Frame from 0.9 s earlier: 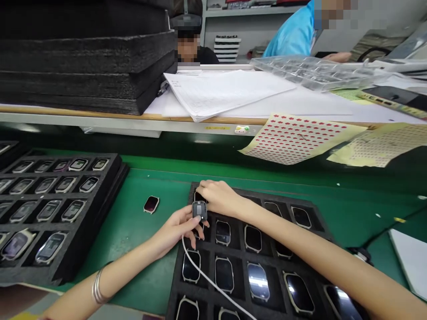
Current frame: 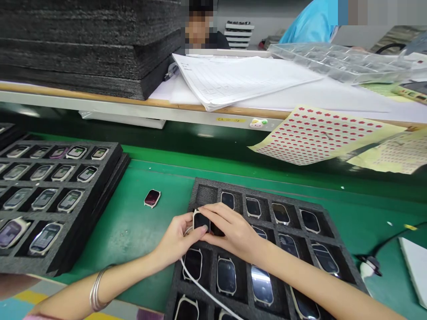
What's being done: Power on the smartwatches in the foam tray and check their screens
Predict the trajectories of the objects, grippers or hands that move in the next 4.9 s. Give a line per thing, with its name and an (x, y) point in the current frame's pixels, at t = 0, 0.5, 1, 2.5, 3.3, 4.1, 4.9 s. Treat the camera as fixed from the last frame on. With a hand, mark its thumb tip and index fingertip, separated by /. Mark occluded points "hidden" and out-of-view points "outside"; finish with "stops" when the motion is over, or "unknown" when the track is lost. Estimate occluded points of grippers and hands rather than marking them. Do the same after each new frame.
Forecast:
black charging puck with white cable: hidden hidden hidden (197, 216) hidden (213, 230) (213, 279)
silver square smartwatch: (202, 220) (201, 223) (201, 225) (210, 198) stops
silver square smartwatch: (228, 201) (228, 201) (228, 201) hidden (229, 231) (234, 229) (239, 310)
left hand: (209, 226)/(210, 225) (207, 227)/(208, 227) (207, 228)/(203, 231) (209, 232)/(206, 219) (247, 253)/(240, 236) (237, 251)/(228, 235) outside/(217, 273)
right hand: (202, 234)/(197, 212) (202, 235)/(197, 212) (200, 239)/(197, 214) (210, 207)/(210, 190) (240, 245)/(229, 228) (245, 239)/(235, 227) outside/(233, 288)

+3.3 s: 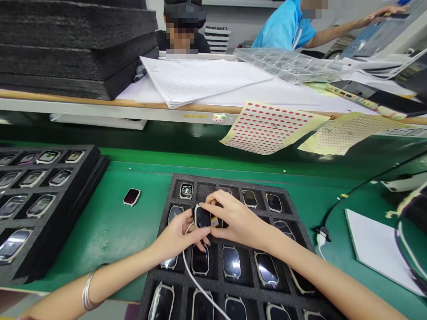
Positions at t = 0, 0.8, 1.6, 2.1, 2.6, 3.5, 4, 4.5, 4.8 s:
black charging puck with white cable: hidden (184, 214) (181, 254) (187, 260) (187, 225) hidden hidden hidden hidden
silver square smartwatch: (204, 216) (206, 215) (199, 278) (199, 284) (208, 227) (194, 234) stops
left hand: (212, 229)/(210, 218) (203, 229)/(198, 217) (202, 292)/(185, 249) (206, 319)/(192, 247) (197, 254)/(200, 227) (207, 247)/(205, 239) (202, 239)/(198, 242) stops
right hand: (209, 224)/(199, 211) (207, 216)/(203, 208) (211, 312)/(191, 254) (215, 317)/(190, 267) (212, 241)/(203, 218) (206, 239)/(193, 226) (201, 240)/(188, 224) (197, 246)/(190, 226) (196, 249)/(191, 228)

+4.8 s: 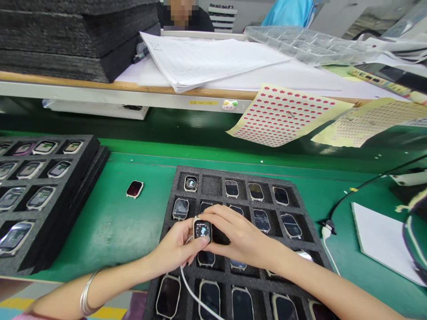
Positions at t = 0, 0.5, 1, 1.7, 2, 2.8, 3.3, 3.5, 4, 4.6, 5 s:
black charging puck with white cable: hidden hidden (202, 227) (203, 225) (223, 215) hidden hidden hidden hidden hidden (222, 221)
silver square smartwatch: (202, 230) (202, 231) (212, 183) (212, 187) stops
silver square smartwatch: (232, 188) (232, 188) (233, 189) (235, 189) (238, 190) (227, 223) (224, 224) (224, 225) (223, 222) (223, 225) (238, 203)
left hand: (212, 235)/(205, 236) (211, 240)/(209, 230) (214, 246)/(211, 234) (218, 244)/(214, 229) (238, 236)/(231, 220) (241, 232)/(234, 226) (237, 228)/(229, 230) (235, 229)/(227, 232) (229, 223)/(231, 236) (231, 230)/(229, 235) (239, 244)/(231, 227)
right hand: (205, 243)/(199, 222) (206, 244)/(200, 222) (211, 191)/(209, 177) (237, 195)/(230, 187) (235, 198)/(230, 186) (230, 234)/(219, 215) (227, 238)/(217, 214) (227, 238)/(217, 214) (232, 225)/(218, 208) (232, 242)/(219, 212) (237, 213)/(231, 193)

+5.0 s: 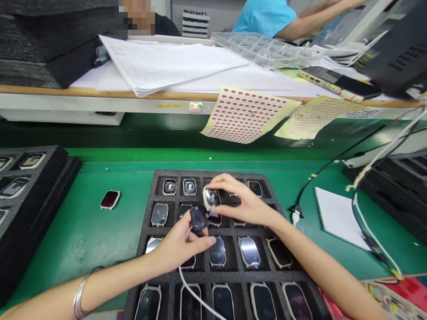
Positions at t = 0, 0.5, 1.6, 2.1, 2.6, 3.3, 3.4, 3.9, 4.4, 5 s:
black charging puck with white cable: (198, 219) (203, 220) hidden hidden hidden hidden hidden (220, 226) (221, 226) hidden
silver square smartwatch: (211, 199) (215, 189) stops
silver square smartwatch: (233, 187) (235, 188) (211, 222) (213, 224) (212, 225) (214, 225) (217, 224) (236, 189) stops
silver square smartwatch: (255, 188) (255, 188) (255, 188) (255, 188) (255, 188) (255, 188) (255, 188) (257, 190) (257, 197) (220, 227)
left hand: (213, 239)/(207, 223) (219, 238)/(213, 227) (221, 223)/(217, 227) (224, 226)/(219, 226) (223, 227)/(219, 225) (223, 229)/(222, 229) (227, 234)/(224, 221) (233, 244)/(229, 232) (232, 253)/(233, 231) (233, 235)/(230, 229)
right hand: (211, 209)/(204, 190) (237, 194)/(230, 185) (215, 232)/(206, 214) (216, 235)/(207, 213) (216, 235)/(207, 213) (219, 244)/(210, 213) (223, 236)/(215, 210) (255, 194)/(250, 185) (257, 204)/(254, 188) (224, 238)/(215, 220)

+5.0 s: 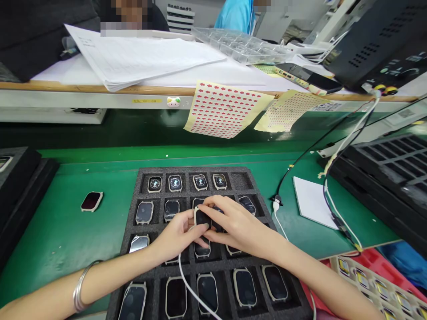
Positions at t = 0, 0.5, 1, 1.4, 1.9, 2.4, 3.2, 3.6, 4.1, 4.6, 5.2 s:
silver square smartwatch: (203, 218) (202, 222) (203, 225) (204, 228) (242, 180) (239, 181) stops
silver square smartwatch: (247, 204) (247, 204) (247, 204) (247, 204) (247, 204) (250, 207) (203, 225) (203, 228) (204, 229) (206, 231) (207, 232)
left hand: (214, 223)/(213, 219) (210, 224)/(206, 226) (211, 226)/(213, 220) (212, 229)/(216, 216) (214, 238)/(214, 222) (215, 244)/(215, 232) (216, 233)/(215, 225) (217, 233)/(214, 227) (217, 235)/(215, 226) (214, 235)/(216, 226) (213, 238)/(216, 229)
right hand: (207, 227)/(198, 211) (203, 235)/(197, 211) (204, 237)/(199, 214) (206, 236)/(202, 216) (240, 189)/(237, 175) (251, 215)/(245, 199) (206, 235)/(200, 218) (204, 243)/(199, 217) (204, 243)/(200, 219) (205, 242)/(201, 220) (206, 244)/(203, 221)

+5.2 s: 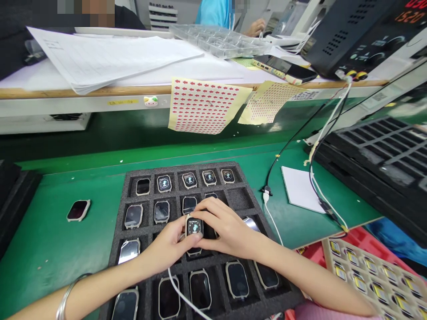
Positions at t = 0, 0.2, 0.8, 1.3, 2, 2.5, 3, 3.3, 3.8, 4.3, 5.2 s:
black charging puck with white cable: hidden hidden (186, 232) (185, 229) hidden hidden hidden hidden hidden (178, 235) hidden
silver square smartwatch: (194, 228) (195, 228) (236, 201) (233, 201) (228, 201) (233, 197) stops
silver square smartwatch: (211, 196) (211, 196) (211, 196) (212, 203) (176, 233) (177, 233) (180, 234) (180, 235) (182, 238) (210, 201) (206, 201)
silver square smartwatch: (189, 204) (189, 204) (189, 204) (189, 204) (189, 204) (189, 204) (189, 204) (189, 204) (189, 204) (189, 204) (176, 227)
left hand: (201, 233)/(205, 225) (202, 233)/(206, 223) (196, 242)/(196, 235) (192, 243)/(193, 232) (192, 238)/(192, 231) (192, 237)/(189, 237) (193, 237)/(191, 236) (191, 239)/(196, 229) (193, 248)/(197, 230) (186, 248)/(189, 236) (181, 238)/(182, 228)
right hand: (194, 240)/(191, 218) (194, 240)/(191, 219) (237, 206)/(232, 190) (216, 211)/(210, 197) (184, 244)/(177, 225) (230, 203)/(225, 195) (183, 248)/(180, 221) (182, 247)/(181, 225) (185, 249)/(181, 227) (210, 209)/(204, 196) (173, 238)/(165, 223)

